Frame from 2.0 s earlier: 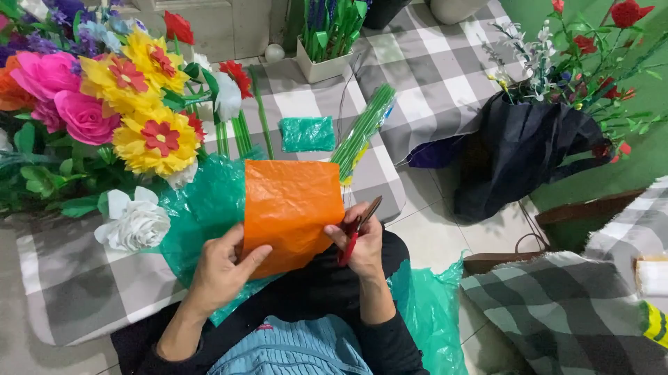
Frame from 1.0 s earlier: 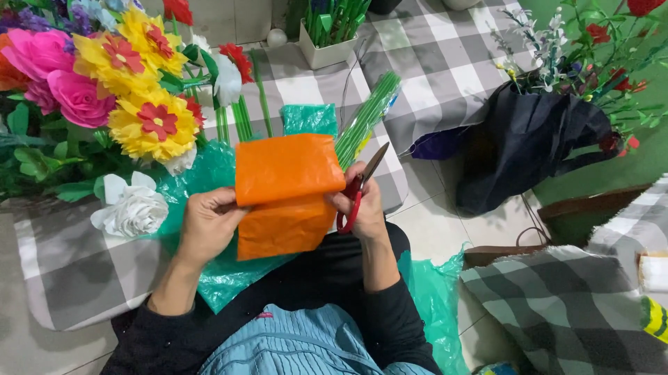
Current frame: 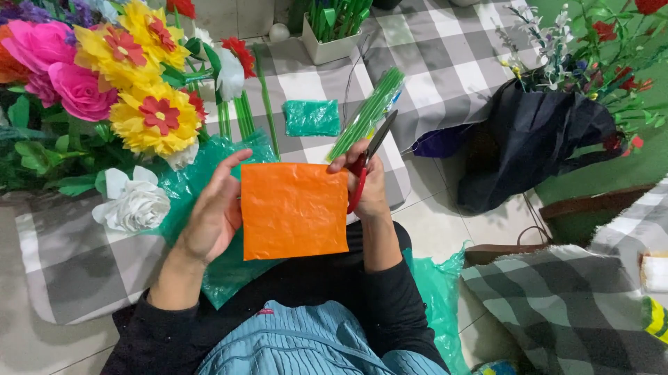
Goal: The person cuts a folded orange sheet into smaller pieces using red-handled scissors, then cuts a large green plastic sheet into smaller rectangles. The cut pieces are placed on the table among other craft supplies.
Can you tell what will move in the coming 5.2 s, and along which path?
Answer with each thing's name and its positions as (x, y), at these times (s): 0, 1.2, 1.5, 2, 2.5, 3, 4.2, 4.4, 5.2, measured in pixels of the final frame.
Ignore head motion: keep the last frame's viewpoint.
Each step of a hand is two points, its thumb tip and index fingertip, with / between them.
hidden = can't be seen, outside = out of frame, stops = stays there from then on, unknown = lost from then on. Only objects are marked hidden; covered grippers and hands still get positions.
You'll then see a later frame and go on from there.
folded orange plastic sheet: (294, 210) (297, 211) (301, 220) (283, 188) (264, 173) (267, 181) (279, 207) (281, 210) (252, 197)
red-handled scissors: (364, 164) (363, 169) (345, 179) (359, 187) (353, 261) (340, 254) (346, 248) (345, 247) (342, 289)
left hand: (231, 180)/(246, 152) (275, 221)/(280, 181) (275, 221)/(290, 185) (279, 228)/(268, 195) (259, 212)/(247, 173) (261, 220)/(248, 181) (266, 247)/(260, 203) (266, 252)/(261, 208) (242, 240)/(231, 193)
right hand: (335, 175)/(350, 158) (330, 173)/(349, 161) (318, 191)/(332, 182) (329, 178)/(351, 183) (364, 259)/(310, 244) (357, 245)/(292, 247) (381, 245)/(313, 271) (371, 243)/(320, 274) (376, 286)/(315, 316)

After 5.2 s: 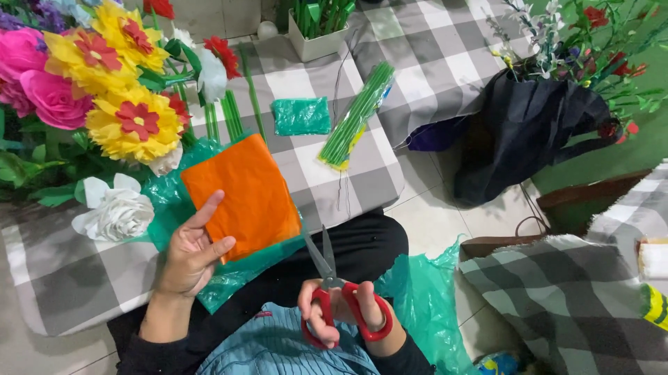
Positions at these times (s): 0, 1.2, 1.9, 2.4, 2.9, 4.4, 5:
folded orange plastic sheet: (241, 198) (259, 232) (264, 229) (263, 216) (266, 166) (247, 161) (247, 162)
red-handled scissors: (333, 289) (320, 237) (347, 184) (316, 180) (349, 166) (318, 252) (315, 249)
left hand: (232, 242)/(220, 195) (246, 270)/(246, 225) (232, 250)/(257, 214) (226, 226)/(255, 195) (237, 221)/(233, 179) (248, 200)/(237, 162) (248, 202)/(236, 163)
right hand: (367, 283)/(306, 316) (354, 229)/(318, 278) (309, 193)/(325, 178) (282, 183)/(298, 168) (319, 159)/(335, 155) (337, 254)/(279, 259) (334, 247)/(276, 257)

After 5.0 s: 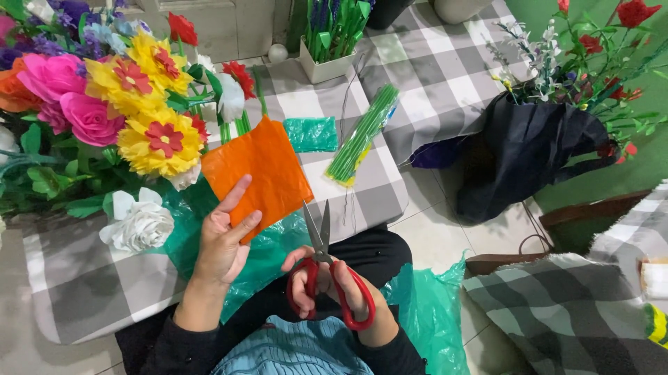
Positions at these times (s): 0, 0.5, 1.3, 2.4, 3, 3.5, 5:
folded orange plastic sheet: (258, 177) (261, 184) (261, 193) (275, 215) (265, 180) (260, 181) (250, 195)
red-handled scissors: (323, 261) (332, 252) (334, 247) (347, 202) (326, 280) (323, 280) (331, 261)
left hand: (258, 215)/(247, 177) (261, 223)/(248, 184) (266, 233)/(252, 193) (272, 249)/(272, 211) (258, 219)/(250, 182) (255, 222)/(246, 182) (252, 235)/(238, 198)
right hand: (341, 260)/(284, 269) (357, 243)/(294, 264) (366, 236)/(309, 270) (372, 193)/(323, 209) (340, 281)/(295, 295) (350, 281)/(295, 295) (364, 251)/(305, 281)

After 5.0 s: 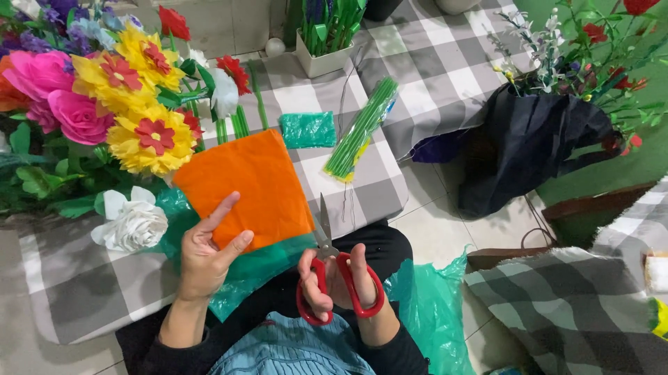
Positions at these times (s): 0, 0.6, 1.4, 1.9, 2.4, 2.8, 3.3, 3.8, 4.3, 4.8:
folded orange plastic sheet: (246, 193) (261, 205) (265, 226) (271, 221) (284, 241) (283, 242) (278, 233) (277, 228) (280, 231) (273, 216)
red-handled scissors: (329, 258) (327, 247) (356, 198) (339, 203) (344, 195) (351, 203) (346, 224) (350, 221) (327, 207) (331, 213)
left hand: (248, 233)/(234, 196) (259, 247)/(253, 210) (257, 261)/(256, 226) (253, 255)/(251, 218) (242, 240)/(242, 208) (235, 236)/(239, 234) (247, 228)/(246, 197) (250, 237)/(237, 194) (250, 232)/(241, 186) (284, 243)/(282, 214)
right hand: (362, 248)/(303, 279) (358, 240)/(319, 288) (371, 198)/(333, 203) (303, 215)/(325, 207) (320, 219)/(325, 192) (323, 217)/(336, 205) (323, 221)/(332, 227) (327, 213)/(333, 218) (297, 219)/(316, 205) (290, 215)/(315, 213)

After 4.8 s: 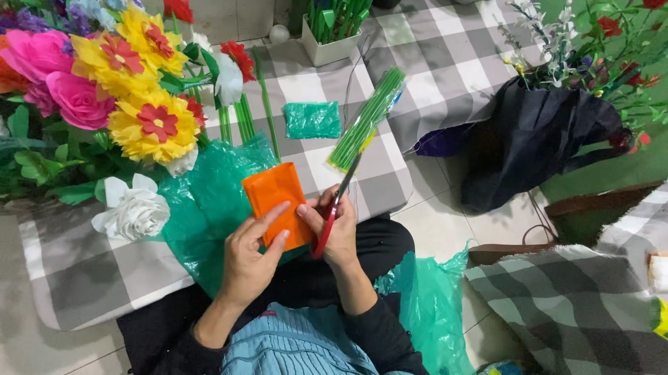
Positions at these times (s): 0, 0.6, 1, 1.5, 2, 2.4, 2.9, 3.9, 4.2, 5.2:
folded orange plastic sheet: (278, 206) (285, 208) (270, 198) (251, 187) (250, 185) (253, 181) (255, 154) (271, 163) (276, 171) (270, 95)
red-handled scissors: (336, 204) (341, 174) (322, 188) (323, 254) (305, 272) (309, 256) (312, 225) (314, 209) (315, 200) (212, 293)
left hand: (288, 234)/(286, 204) (288, 240)/(292, 207) (280, 234)/(270, 190) (261, 220)/(244, 181) (258, 215)/(246, 181) (263, 216)/(247, 176) (268, 195)/(252, 152) (274, 203)/(266, 158) (279, 212)/(276, 165) (277, 122)/(263, 89)
right hand: (294, 205)/(320, 204) (302, 170)/(328, 168) (285, 201)/(308, 189) (329, 256)/(290, 248) (322, 266)/(268, 281) (330, 245)/(269, 268) (341, 216)/(279, 239) (352, 199)/(285, 231) (357, 193)/(290, 219) (190, 310)/(214, 288)

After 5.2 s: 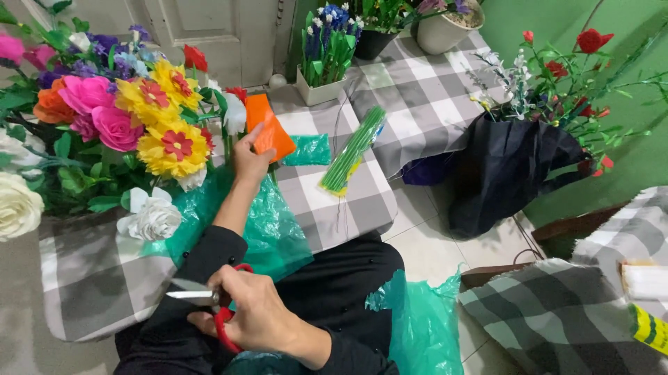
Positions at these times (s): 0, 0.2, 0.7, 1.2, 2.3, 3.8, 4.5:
folded orange plastic sheet: (268, 128) (264, 132) (264, 129) (263, 132) (277, 207) (295, 238) (295, 230)
red-handled scissors: (214, 298) (215, 309) (221, 310) (225, 342) (362, 238) (339, 205) (342, 218)
left hand: (275, 151)/(262, 123) (271, 155)/(256, 127) (272, 152)/(255, 125) (273, 154)/(254, 129) (274, 242)/(271, 205) (271, 224)/(277, 216) (262, 209)/(277, 195)
right hand: (193, 314)/(216, 294) (206, 320)/(209, 308) (216, 320)/(222, 305) (224, 349)/(219, 339) (339, 231)/(346, 220) (310, 220)/(324, 204) (315, 216)/(332, 214)

